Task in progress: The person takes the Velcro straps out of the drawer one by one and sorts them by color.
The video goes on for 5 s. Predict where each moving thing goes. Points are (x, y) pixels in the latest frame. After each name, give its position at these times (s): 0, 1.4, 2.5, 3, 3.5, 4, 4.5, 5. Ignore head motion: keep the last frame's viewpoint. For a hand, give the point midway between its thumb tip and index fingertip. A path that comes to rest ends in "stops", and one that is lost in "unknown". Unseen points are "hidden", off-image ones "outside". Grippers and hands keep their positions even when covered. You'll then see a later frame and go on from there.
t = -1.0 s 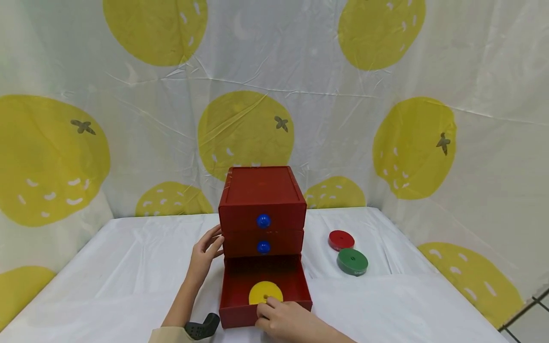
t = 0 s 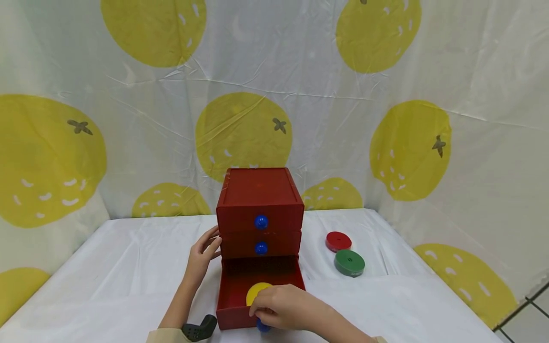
right hand: (259, 320) (265, 301) (269, 304) (271, 304) (270, 303) (263, 298) stops

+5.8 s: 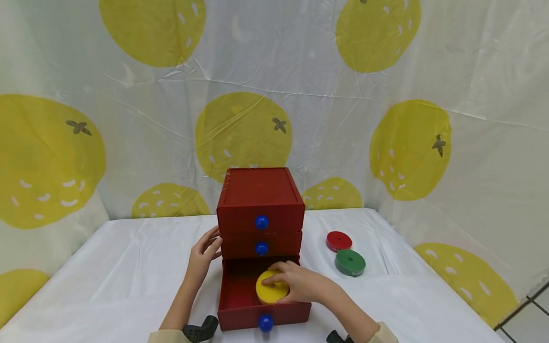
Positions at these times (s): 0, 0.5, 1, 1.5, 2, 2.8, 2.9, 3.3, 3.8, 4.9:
yellow Velcro strap roll: (272, 287) (273, 286) (275, 285) (277, 284) (278, 282) (285, 277) (286, 276) (286, 274) (288, 270) (303, 265)
right hand: (273, 297) (275, 295) (277, 294) (278, 293) (279, 292) (286, 287) (287, 285) (288, 284) (290, 279) (305, 272)

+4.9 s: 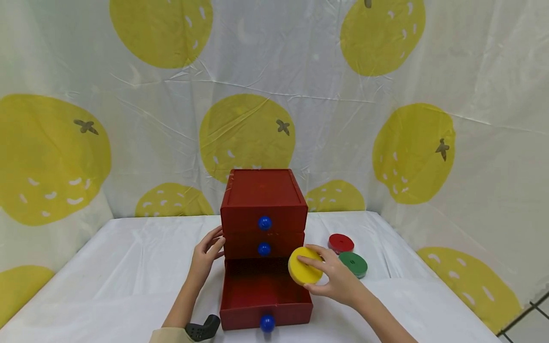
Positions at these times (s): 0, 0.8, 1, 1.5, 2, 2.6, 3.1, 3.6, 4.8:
yellow Velcro strap roll: (305, 267) (321, 269) (322, 269) (327, 268) (334, 268) (343, 270) (350, 273) (357, 280) (367, 294)
right hand: (306, 273) (321, 275) (323, 276) (328, 275) (337, 275) (345, 276) (352, 279) (358, 285) (367, 297)

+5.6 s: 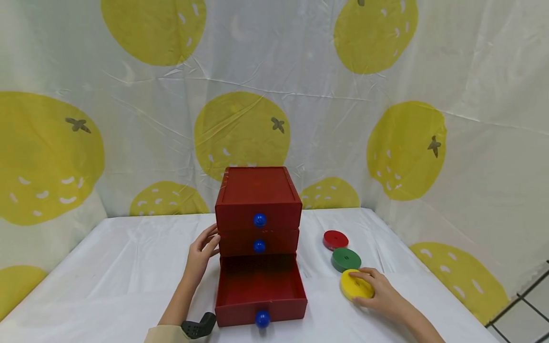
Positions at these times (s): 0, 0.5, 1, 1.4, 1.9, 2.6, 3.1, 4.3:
right hand: (357, 290) (357, 289) (358, 279) (352, 271) (338, 271) (319, 281) (307, 290) (294, 311)

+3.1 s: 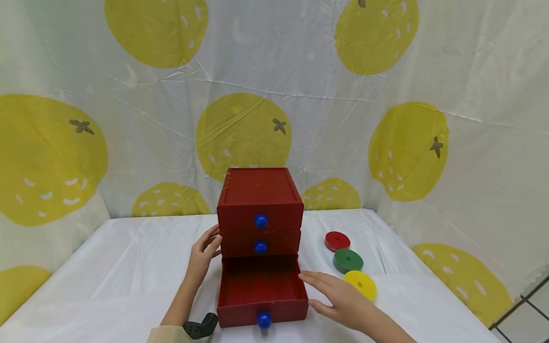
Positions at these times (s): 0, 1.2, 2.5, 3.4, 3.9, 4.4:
red drawer with blue knob: (262, 295) (263, 295) (261, 290) (261, 281) (261, 279) (262, 275)
right hand: (309, 291) (295, 312) (290, 308) (287, 289) (283, 291) (281, 291)

